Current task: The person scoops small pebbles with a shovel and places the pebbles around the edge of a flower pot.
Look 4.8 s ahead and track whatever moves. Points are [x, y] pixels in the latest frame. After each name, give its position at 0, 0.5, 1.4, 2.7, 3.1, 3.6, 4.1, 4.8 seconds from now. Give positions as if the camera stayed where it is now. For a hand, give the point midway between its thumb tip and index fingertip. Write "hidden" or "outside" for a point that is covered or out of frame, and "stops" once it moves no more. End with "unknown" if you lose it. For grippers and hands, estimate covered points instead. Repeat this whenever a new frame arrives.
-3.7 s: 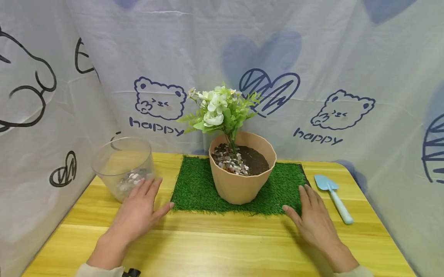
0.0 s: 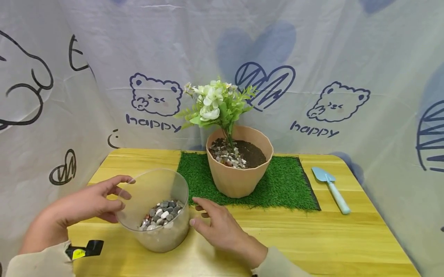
clear plastic tub of pebbles: [155, 209] [173, 215] [215, 214] [244, 218] [244, 217] [244, 216] [238, 217] [236, 217]
left hand: [133, 191] [151, 197] [192, 192] [221, 195] [224, 195] [223, 194] [218, 195] [215, 190]
right hand: [192, 205] [200, 212] [238, 205] [267, 207] [267, 206] [265, 206] [261, 206] [259, 209]

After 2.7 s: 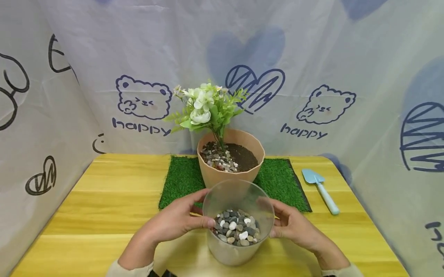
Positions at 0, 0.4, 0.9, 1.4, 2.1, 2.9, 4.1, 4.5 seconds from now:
left hand: [214, 200] [216, 199] [215, 199] [210, 200] [207, 195] stops
right hand: [260, 210] [260, 210] [258, 209] [253, 209] [251, 212] [252, 206] [317, 186] [319, 198]

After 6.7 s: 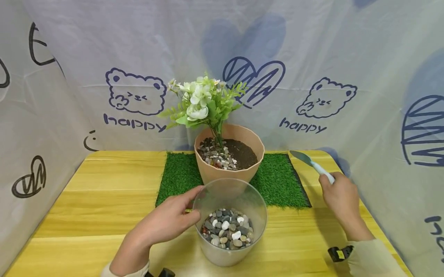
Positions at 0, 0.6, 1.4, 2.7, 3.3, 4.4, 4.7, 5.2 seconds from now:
small light blue shovel: [317, 167] [299, 163] [240, 201] [243, 202] [240, 201] [233, 207] [227, 209] [229, 213]
right hand: [317, 176] [314, 168] [241, 198] [242, 200] [240, 202] [235, 202] [228, 205] [229, 207]

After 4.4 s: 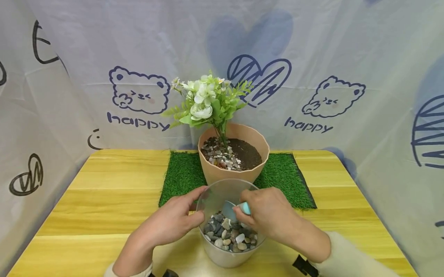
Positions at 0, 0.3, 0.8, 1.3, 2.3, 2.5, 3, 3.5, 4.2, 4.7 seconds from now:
small light blue shovel: [237, 209] [232, 211] [233, 215] [234, 224] [235, 219] [237, 222] [237, 222] [240, 223] [245, 222] [249, 218]
right hand: [239, 203] [232, 206] [233, 209] [234, 211] [234, 210] [236, 212] [236, 210] [242, 210] [250, 206] [259, 201]

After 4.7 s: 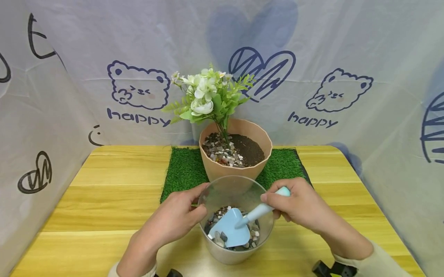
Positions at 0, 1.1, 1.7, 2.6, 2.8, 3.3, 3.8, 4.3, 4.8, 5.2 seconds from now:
small light blue shovel: [251, 216] [259, 214] [267, 199] [276, 135] [275, 137] [270, 139] [276, 140] [288, 152] [249, 199] [240, 200]
small scoop of pebbles: [218, 236] [224, 229] [231, 208] [249, 138] [249, 141] [238, 149] stops
right hand: [261, 199] [273, 197] [283, 183] [286, 130] [283, 131] [276, 132] [282, 134] [300, 142] [250, 191] [241, 194]

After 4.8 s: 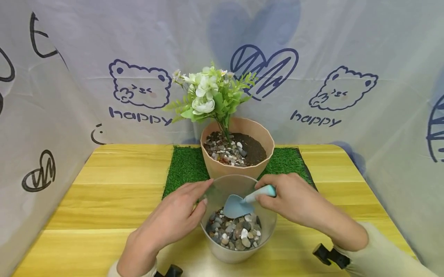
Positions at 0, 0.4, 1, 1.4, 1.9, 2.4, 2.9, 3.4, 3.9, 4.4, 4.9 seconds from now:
small light blue shovel: [250, 199] [241, 200] [235, 205] [233, 209] [235, 210] [238, 211] [240, 212] [240, 218] [243, 219] stops
right hand: [252, 191] [242, 193] [235, 198] [234, 202] [236, 204] [238, 204] [241, 205] [241, 209] [244, 208] [244, 209] [251, 208]

